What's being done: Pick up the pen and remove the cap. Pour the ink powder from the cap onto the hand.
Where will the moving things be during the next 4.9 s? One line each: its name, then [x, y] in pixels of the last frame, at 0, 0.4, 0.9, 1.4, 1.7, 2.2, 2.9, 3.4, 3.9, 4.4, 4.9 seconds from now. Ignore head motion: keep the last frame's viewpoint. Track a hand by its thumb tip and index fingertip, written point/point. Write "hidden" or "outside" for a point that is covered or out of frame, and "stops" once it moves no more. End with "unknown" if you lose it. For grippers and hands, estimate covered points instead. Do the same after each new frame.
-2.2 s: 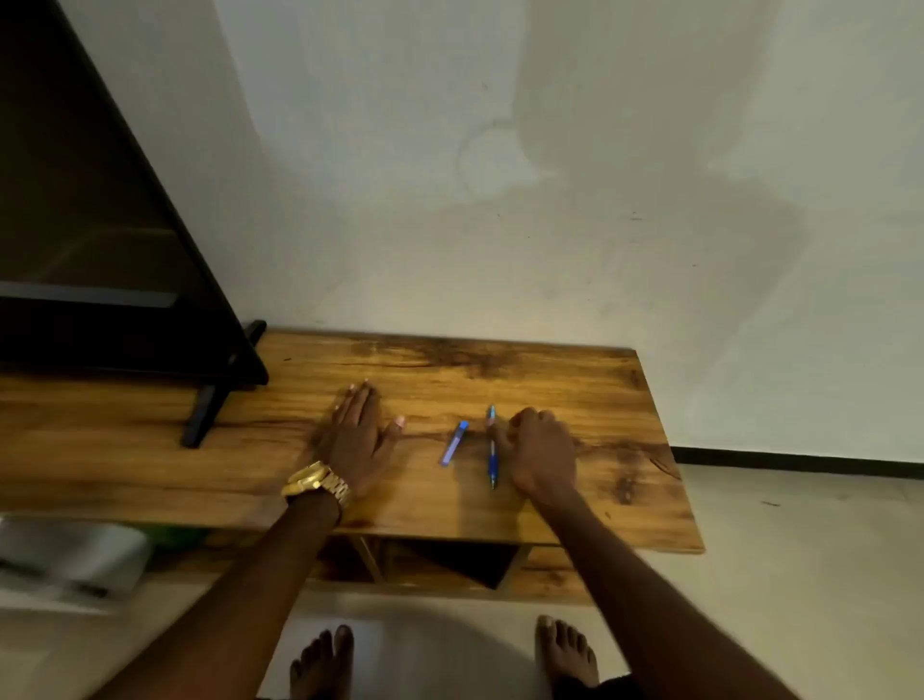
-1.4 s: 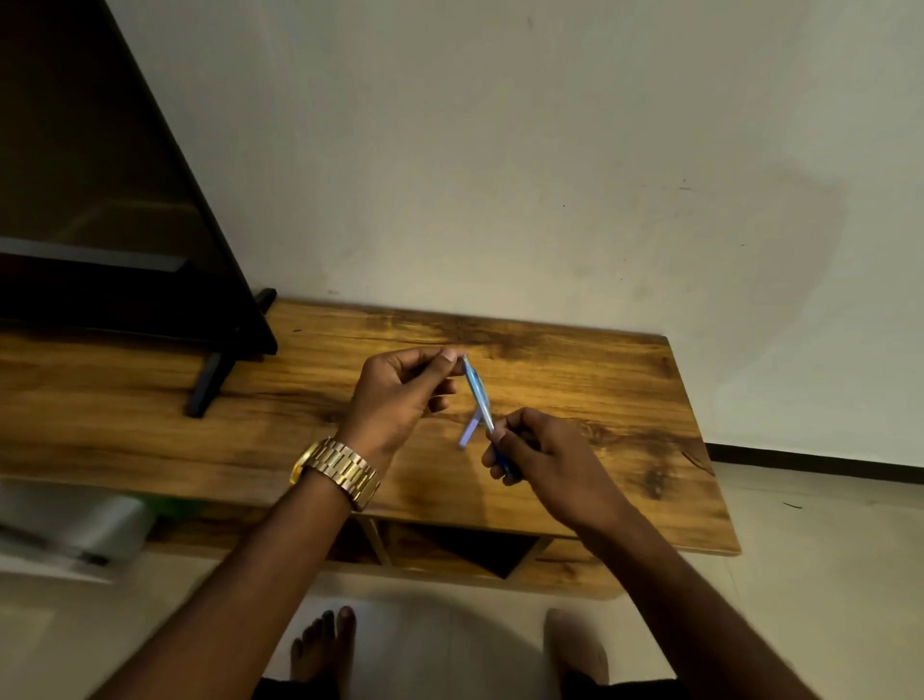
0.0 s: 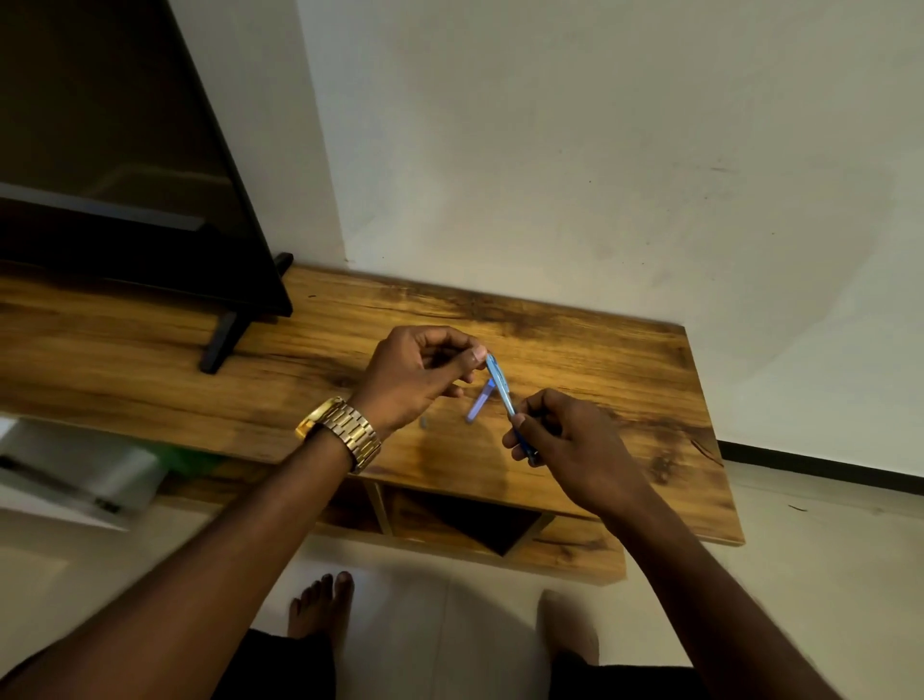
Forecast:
blue mechanical pencil: [511, 410] [507, 420] [530, 401] [537, 412] [526, 430] [525, 434] stops
translucent purple lead case: [481, 401] [481, 401] [481, 401] [481, 401] [481, 401] [480, 400] [497, 385] [493, 389] [497, 402] [511, 383] [525, 375]
small blue lead case cap: [491, 384] [491, 384] [491, 384] [491, 384] [491, 384] [490, 382] [496, 360] [486, 362] [467, 342] [432, 380] [405, 409]
tiny white pencil eraser: [487, 355] [450, 325] [436, 362] [424, 392] stops
left hand: [477, 359]/[478, 352] [446, 332]/[446, 330] [436, 393]/[417, 398] [401, 395]/[384, 387] [388, 406]/[369, 393] [392, 391]/[371, 387] [475, 354]/[477, 353] [484, 358]/[482, 353] [460, 336]/[458, 340] [413, 413]/[400, 415] [404, 345]/[406, 361]
right hand: [522, 412]/[512, 414] [519, 423]/[511, 429] [539, 406]/[534, 413] [538, 417]/[545, 426] [518, 433]/[535, 438] [465, 415]/[469, 405] [498, 406]/[503, 392] [495, 405]/[495, 394] [502, 413]/[501, 403] [512, 399]/[510, 388] [522, 388]/[523, 377]

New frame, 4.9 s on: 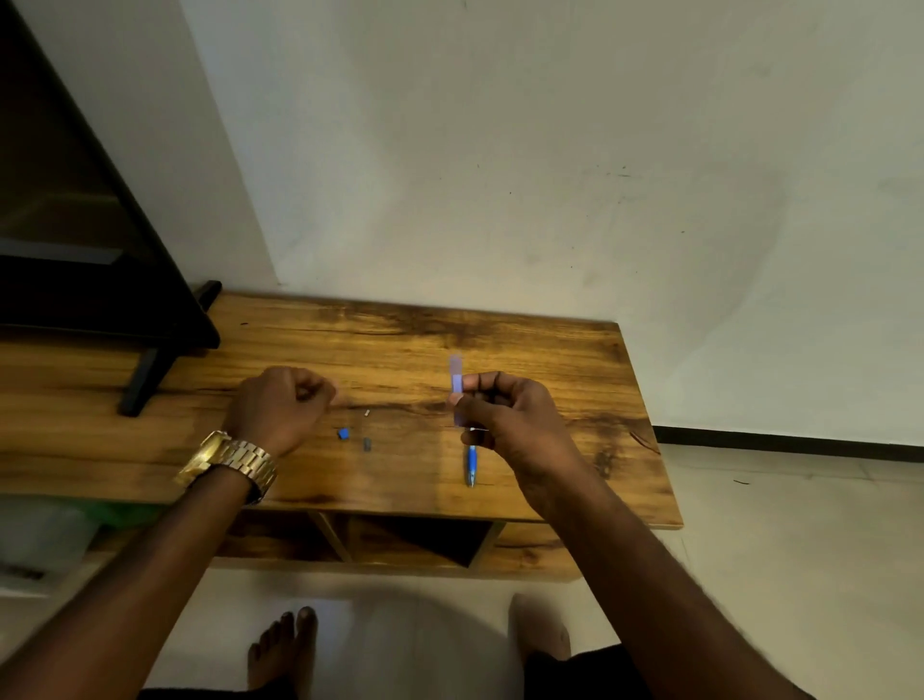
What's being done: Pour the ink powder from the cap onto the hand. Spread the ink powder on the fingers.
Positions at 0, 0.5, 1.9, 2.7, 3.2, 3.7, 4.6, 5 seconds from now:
blue mechanical pencil: [472, 449] [472, 449] [472, 449] [472, 449] [472, 449] [472, 449] [474, 440] [452, 419]
translucent purple lead case: [456, 388] [422, 396] [460, 390] [425, 432] stops
thin dark pencil lead: hidden hidden [328, 399] [339, 409] [389, 416] [416, 373] hidden hidden
left hand: [337, 368]/[342, 384] [314, 347]/[425, 328] [235, 345]/[354, 318] [249, 341]/[371, 330] [316, 350]/[429, 365] [387, 351]/[404, 358] [374, 355]/[376, 357] [374, 354]/[382, 355]
right hand: [454, 401]/[456, 389] [431, 391]/[418, 386] [455, 394]/[460, 390] [392, 359]/[394, 350] [405, 421]/[401, 405] [435, 361]/[434, 363] [471, 425]/[489, 421] [448, 409]/[452, 400]

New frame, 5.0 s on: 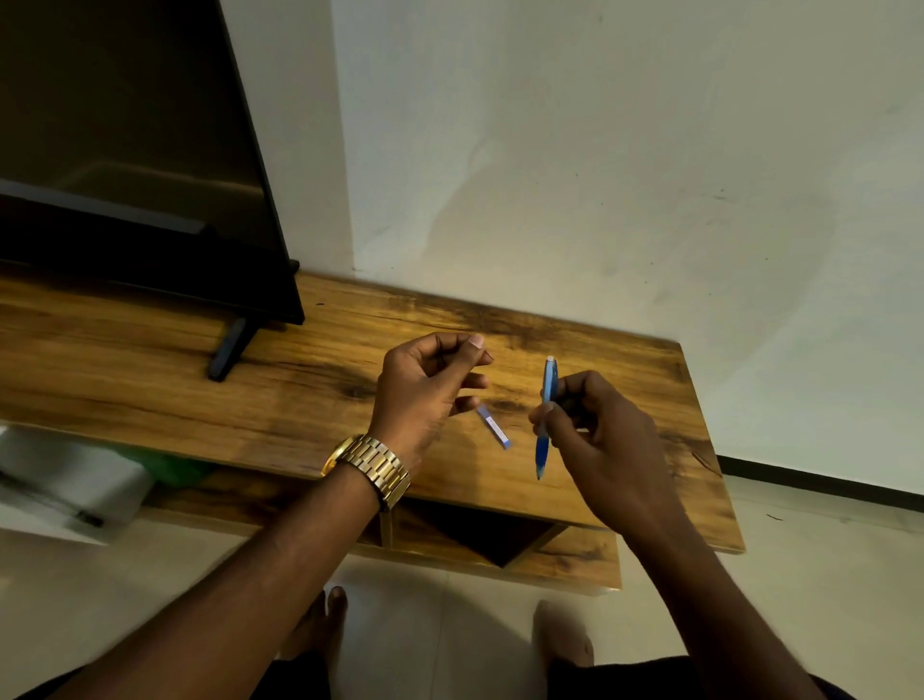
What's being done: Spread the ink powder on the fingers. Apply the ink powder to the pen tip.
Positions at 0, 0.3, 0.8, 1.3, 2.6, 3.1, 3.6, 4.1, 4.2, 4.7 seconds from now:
blue mechanical pencil: [546, 417] [531, 418] [541, 421] [540, 422] [603, 400] [603, 406] [519, 409] [514, 401] [518, 402] [534, 394]
tiny white pencil eraser: hidden hidden hidden hidden hidden hidden [485, 331] [489, 343] [490, 345] [501, 347]
left hand: [477, 346]/[479, 347] [490, 350]/[494, 352] [494, 361]/[497, 360] [503, 371]/[501, 366] [445, 401]/[443, 393] [424, 394]/[431, 386] [474, 340]/[476, 325] [480, 344]/[482, 333] [481, 346]/[484, 334] [491, 349]/[494, 337]
right hand: [544, 407]/[548, 399] [534, 417]/[531, 407] [536, 413]/[534, 402] [536, 417]/[533, 405] [572, 386]/[569, 381] [569, 390]/[567, 383] [517, 389]/[512, 385] [514, 385]/[508, 381] [516, 387]/[508, 384] [527, 390]/[520, 384]

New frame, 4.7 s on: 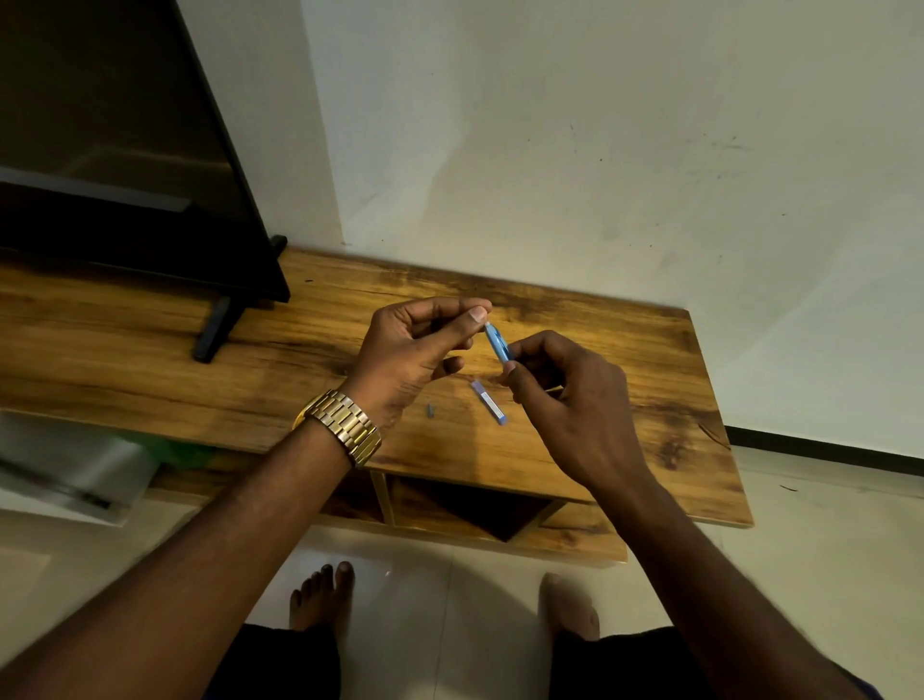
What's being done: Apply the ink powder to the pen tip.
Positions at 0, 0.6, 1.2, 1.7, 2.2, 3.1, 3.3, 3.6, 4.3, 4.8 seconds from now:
blue mechanical pencil: [510, 367] [508, 369] [510, 372] [522, 377] [561, 359] [521, 366] stops
small grey pencil end cap: [430, 410] [430, 410] [430, 410] [430, 410] [448, 380] [486, 318] [487, 321] [494, 323] [499, 344] [497, 324]
tiny white pencil eraser: [487, 319] [484, 323] [486, 334] [492, 336] [533, 306] [492, 326] [490, 327] hidden hidden hidden
left hand: [475, 322]/[480, 308] [473, 324]/[478, 309] [475, 332]/[478, 324] [485, 342]/[491, 328] [437, 395]/[434, 386] [474, 317]/[479, 309] [475, 318]/[481, 313] [480, 322]/[486, 314] [492, 344]/[494, 333] [482, 322]/[490, 315]
right hand: [515, 363]/[508, 358] [511, 362]/[506, 356] [514, 366]/[506, 362] [526, 369]/[514, 367] [561, 347]/[548, 341] [527, 363]/[515, 361] [528, 364]/[516, 360] [537, 364]/[526, 359] [534, 370]/[525, 370] [526, 360]/[517, 360]

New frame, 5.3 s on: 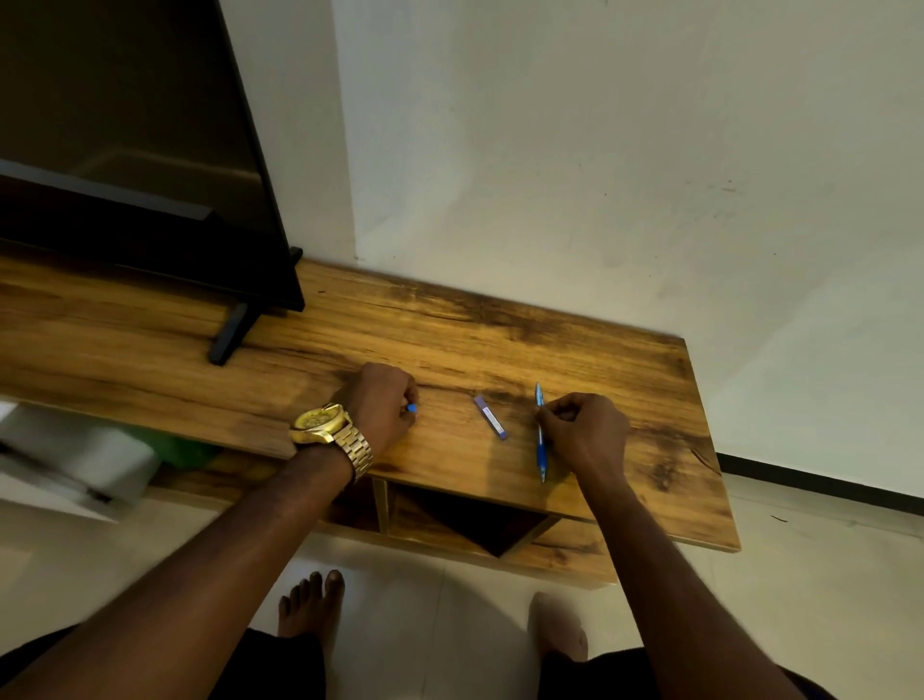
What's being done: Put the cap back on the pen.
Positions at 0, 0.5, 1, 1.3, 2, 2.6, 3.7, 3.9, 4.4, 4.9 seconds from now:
translucent purple lead case: [489, 417] [489, 417] [487, 426] [479, 379] [495, 383] [494, 388] [502, 381] [509, 376] stops
small blue lead case cap: [411, 408] [414, 407] [430, 389] [451, 347] [474, 362] [472, 372] [484, 360] stops
left hand: [416, 410]/[415, 399] [417, 406]/[415, 402] [437, 394]/[433, 385] [450, 349]/[448, 337] [470, 363]/[469, 350] [469, 370]/[468, 360] [480, 359]/[479, 342] [479, 362]/[483, 348] [473, 360]/[473, 353] [477, 366]/[477, 359]
right hand: [539, 408]/[545, 410] [528, 373]/[529, 377] [488, 412]/[502, 417] [490, 388]/[491, 386] [509, 391]/[506, 391] [508, 395]/[506, 394] [513, 391]/[514, 389] [525, 383]/[523, 382] [529, 377]/[524, 373] [525, 382]/[522, 380]

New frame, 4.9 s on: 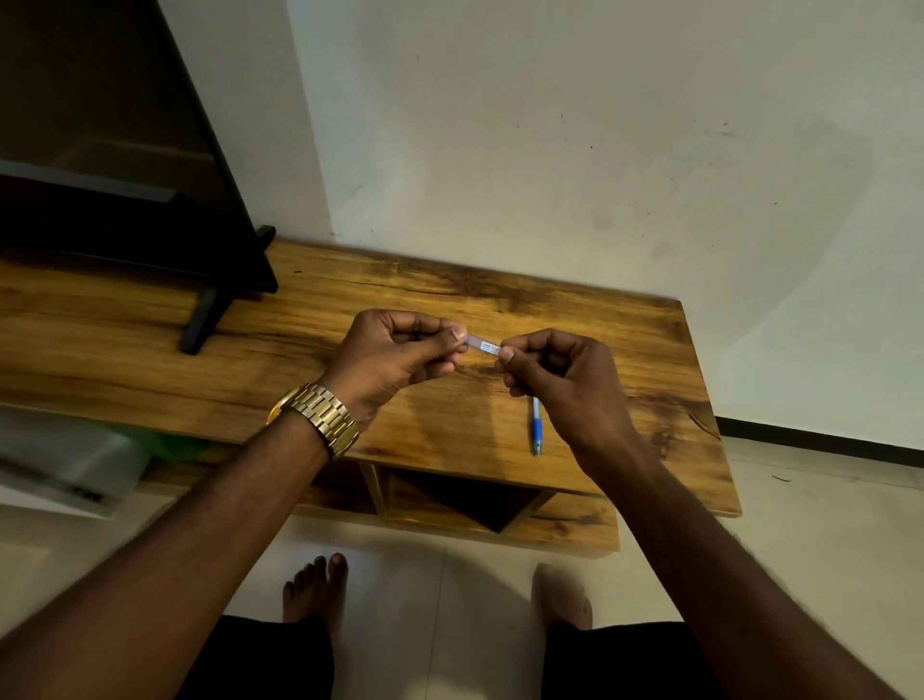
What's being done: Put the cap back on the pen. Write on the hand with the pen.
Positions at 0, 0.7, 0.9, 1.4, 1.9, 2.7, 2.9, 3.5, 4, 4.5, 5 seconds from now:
blue mechanical pencil: [536, 411] [536, 411] [536, 411] [526, 403] [408, 319] [409, 308] [411, 310] [395, 303] [411, 307] [428, 316] [417, 313]
translucent purple lead case: [488, 346] [452, 369] [457, 396] stops
small blue lead case cap: [465, 336] [449, 340] [462, 372] stops
small grey pencil end cap: [534, 365] [534, 365] [534, 365] [512, 365] [387, 265] [355, 260] [361, 267] [340, 256] [358, 255] [376, 264] [367, 257]
left hand: [457, 341]/[458, 333] [458, 367]/[441, 362] [462, 390]/[448, 386] [454, 345]/[455, 347] [398, 273]/[425, 294] [358, 253]/[382, 307] [361, 256]/[384, 304] [346, 251]/[370, 299] [360, 246]/[384, 298] [379, 254]/[402, 304] [368, 247]/[390, 296]
right hand: [509, 355]/[506, 353] [564, 330]/[557, 330] [577, 333]/[572, 338] [522, 408]/[537, 404] [460, 337]/[474, 341] [544, 309]/[538, 336] [540, 354]/[551, 356] [493, 410]/[515, 357] [491, 408]/[511, 355] [491, 409]/[512, 356] [489, 402]/[498, 368]

